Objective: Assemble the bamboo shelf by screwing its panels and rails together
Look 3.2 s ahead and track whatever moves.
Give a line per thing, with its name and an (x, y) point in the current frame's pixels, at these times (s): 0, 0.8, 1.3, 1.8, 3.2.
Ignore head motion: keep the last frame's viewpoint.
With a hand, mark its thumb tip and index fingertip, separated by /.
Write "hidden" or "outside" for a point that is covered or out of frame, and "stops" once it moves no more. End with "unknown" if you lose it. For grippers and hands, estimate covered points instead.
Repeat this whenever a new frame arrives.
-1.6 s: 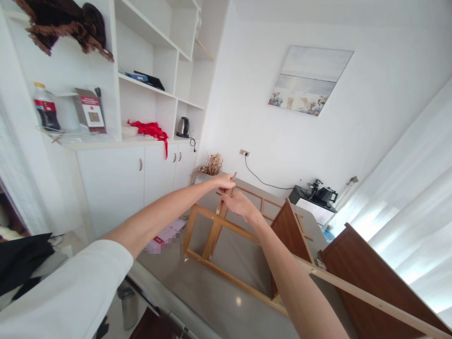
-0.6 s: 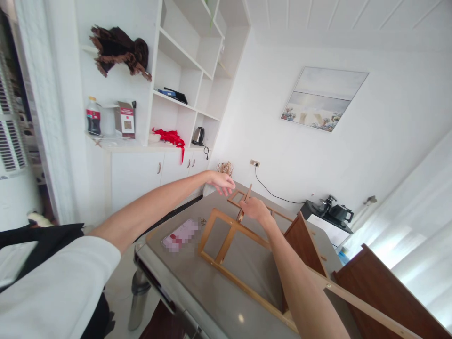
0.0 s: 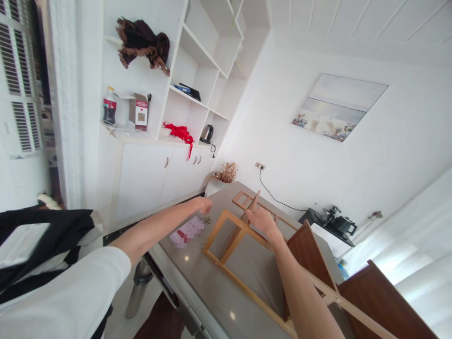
small metal screw: hidden hidden (236, 211) (243, 230) hidden
small bamboo shelf panel: (240, 229) (243, 226) (242, 226) (242, 227) (244, 218)
left hand: (214, 213)/(213, 210) (212, 207)/(211, 205) (232, 213)/(235, 214) (238, 235)/(241, 239) (242, 223)/(242, 227)

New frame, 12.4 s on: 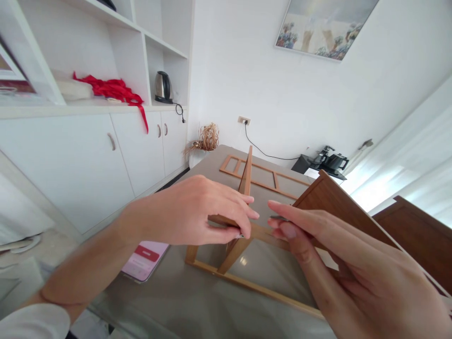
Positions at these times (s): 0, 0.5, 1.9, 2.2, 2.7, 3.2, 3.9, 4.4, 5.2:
small metal hex key: (277, 219) (242, 263) (238, 249) (239, 251) (241, 255) (240, 251) (242, 250) (244, 248) (238, 248)
right hand: (290, 236)/(271, 210) (262, 271)/(254, 279) (239, 261)/(251, 280) (241, 263)/(251, 280) (256, 267)/(256, 279) (259, 265)/(256, 275) (267, 265)/(265, 278) (268, 256)/(265, 269) (243, 263)/(248, 279)

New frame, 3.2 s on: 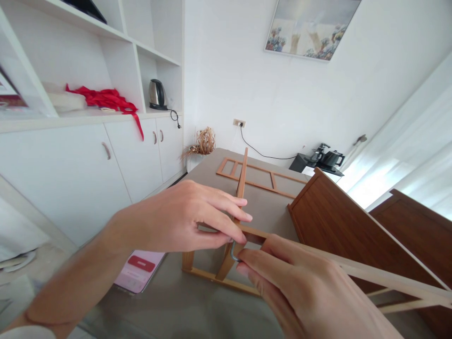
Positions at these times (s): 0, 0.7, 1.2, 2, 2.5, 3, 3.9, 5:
right hand: (253, 269)/(251, 280) (261, 270)/(259, 283) (261, 260)/(259, 274) (237, 268)/(243, 285) unknown

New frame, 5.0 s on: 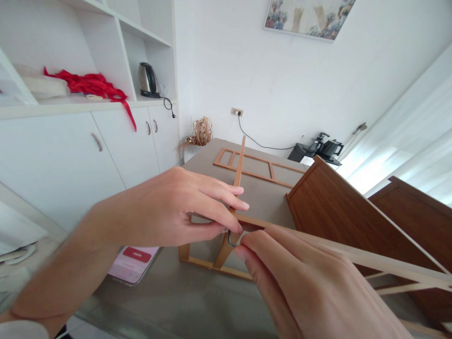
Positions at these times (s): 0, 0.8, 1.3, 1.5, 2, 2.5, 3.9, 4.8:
small metal hex key: (231, 243) (226, 243) (244, 251) (234, 262) (233, 248) (232, 243) (227, 241) (231, 246)
right hand: (254, 252)/(257, 278) (237, 259)/(246, 287) (266, 270)/(263, 291) (262, 273)/(262, 288) (266, 265)/(254, 273) (270, 258)/(261, 269) (265, 251)/(264, 272) (264, 251)/(260, 264)

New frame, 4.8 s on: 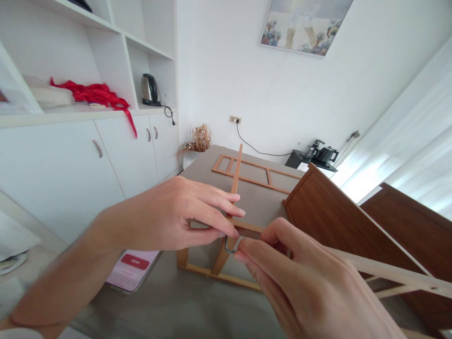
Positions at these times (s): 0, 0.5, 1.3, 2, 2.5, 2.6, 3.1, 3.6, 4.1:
right hand: (257, 254)/(254, 267) (254, 256)/(251, 266) (253, 256)/(247, 260) (254, 251)/(248, 262) (255, 255)/(248, 264) (255, 253)/(246, 261) (257, 253)/(252, 266) (253, 255)/(254, 273) (252, 258)/(255, 287)

